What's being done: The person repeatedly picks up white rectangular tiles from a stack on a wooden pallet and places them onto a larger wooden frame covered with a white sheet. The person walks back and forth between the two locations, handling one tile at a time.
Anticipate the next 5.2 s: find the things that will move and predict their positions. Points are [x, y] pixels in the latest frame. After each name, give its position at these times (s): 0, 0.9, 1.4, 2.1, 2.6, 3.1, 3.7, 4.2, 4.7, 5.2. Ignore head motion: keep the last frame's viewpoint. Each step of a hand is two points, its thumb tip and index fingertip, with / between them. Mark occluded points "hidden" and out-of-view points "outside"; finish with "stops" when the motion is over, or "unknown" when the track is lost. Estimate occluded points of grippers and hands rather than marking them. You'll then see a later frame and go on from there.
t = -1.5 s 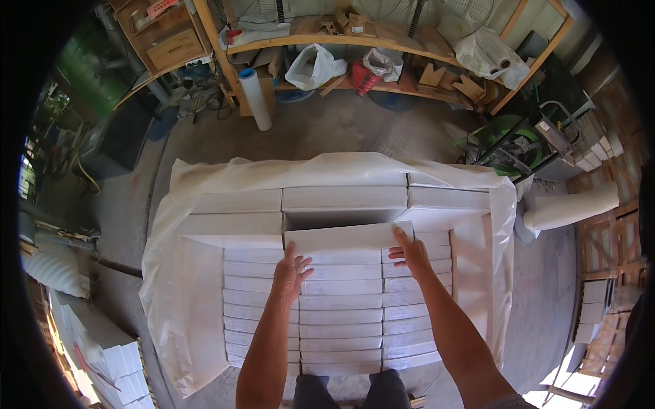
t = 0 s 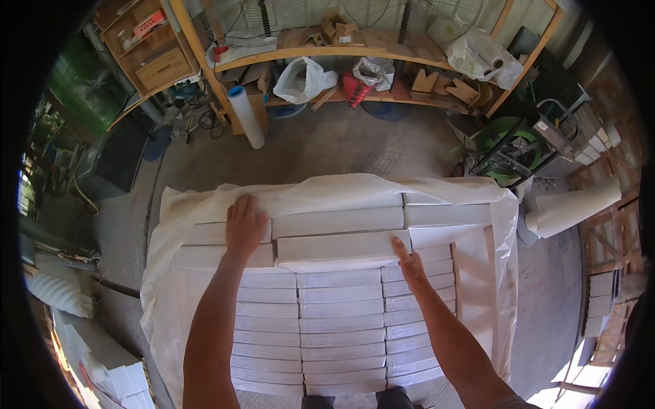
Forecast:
left hand: [262, 212]/[256, 198] [266, 198]/[261, 197] [265, 198]/[260, 196] [244, 191]/[239, 190] [262, 211]/[244, 196] [287, 393]/[282, 390] [307, 368]/[303, 372] outside/[384, 403] [420, 405]/[415, 400] outside
right hand: [397, 240]/[399, 245] [395, 248]/[389, 249] [398, 252]/[392, 254] [370, 329]/[365, 330] [417, 386]/[412, 386] outside outside outside outside outside

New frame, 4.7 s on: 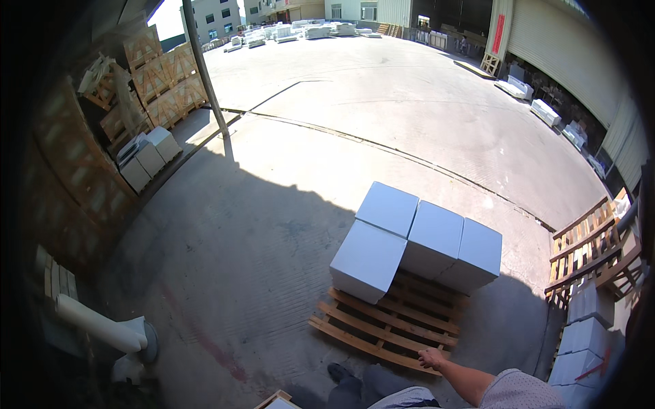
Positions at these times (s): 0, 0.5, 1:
left hand: outside [299, 344]/[299, 349] [329, 272]/[320, 270]
right hand: [419, 352]/[419, 357] [425, 327]/[425, 335] [391, 290]/[398, 301]

